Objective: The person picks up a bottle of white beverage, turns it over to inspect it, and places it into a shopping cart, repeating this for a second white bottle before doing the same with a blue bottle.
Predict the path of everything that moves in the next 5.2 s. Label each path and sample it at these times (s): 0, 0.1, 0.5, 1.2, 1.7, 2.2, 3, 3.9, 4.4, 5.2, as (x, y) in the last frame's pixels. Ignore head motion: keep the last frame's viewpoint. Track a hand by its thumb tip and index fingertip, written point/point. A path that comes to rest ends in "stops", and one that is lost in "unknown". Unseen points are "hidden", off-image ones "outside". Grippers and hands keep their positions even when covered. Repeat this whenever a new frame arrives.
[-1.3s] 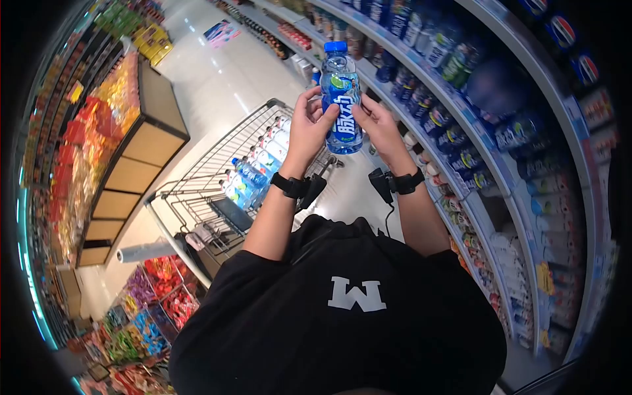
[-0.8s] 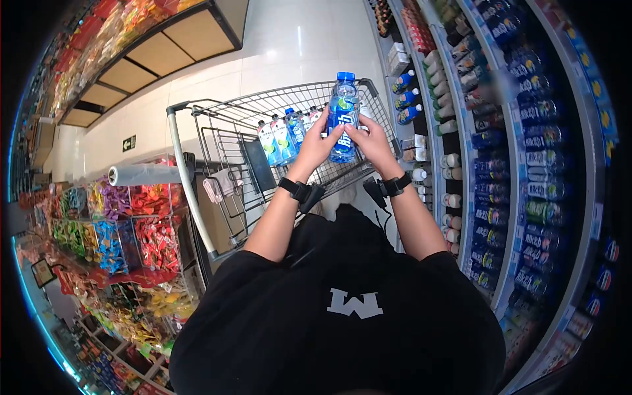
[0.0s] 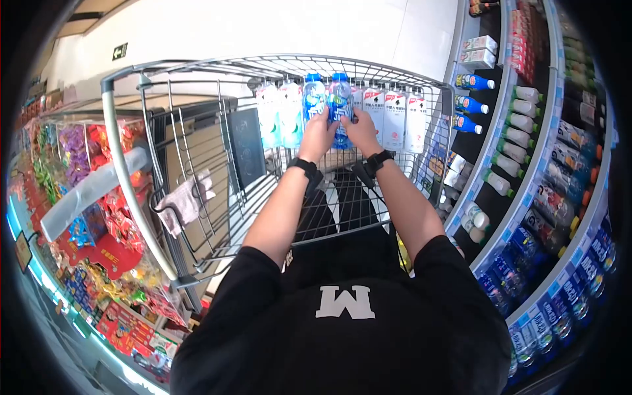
blue Mizone drink bottle: (463, 384) (463, 384) (463, 384) (463, 384) (463, 384) (463, 384) (463, 385) outside (451, 390) outside
left hand: (336, 124)/(326, 107) (334, 125)/(327, 107) (335, 126)/(329, 110) (313, 168)/(311, 159) (339, 231)/(339, 215) (443, 317)/(446, 307) (455, 392)/(466, 394) outside outside/(462, 391) outside
right hand: (341, 119)/(348, 114) (342, 119)/(350, 113) (342, 118)/(351, 110) (380, 150)/(384, 140) (425, 288)/(429, 277) (438, 357)/(445, 351) (455, 383)/(457, 387) outside outside/(449, 394) outside

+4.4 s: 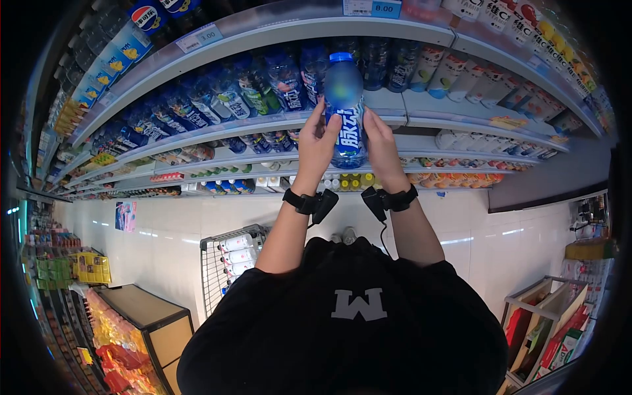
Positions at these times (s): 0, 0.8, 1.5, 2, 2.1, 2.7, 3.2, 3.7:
blue Mizone drink bottle: (345, 112) (358, 112) (358, 111) (359, 110) (361, 109) (360, 108) (363, 107) (383, 109)
left hand: (340, 118)/(326, 99) (357, 123)/(351, 109) (343, 115)/(346, 104) (344, 116)/(345, 104) (350, 118)/(348, 104) (357, 121)/(348, 103) (362, 122)/(349, 102) (374, 120)/(371, 104)
right hand: (366, 112)/(353, 105) (383, 116)/(370, 102) (382, 120)/(365, 108) (369, 122)/(356, 113) (368, 123)/(358, 114) (373, 118)/(360, 112) (375, 121)/(374, 102) (389, 130)/(399, 104)

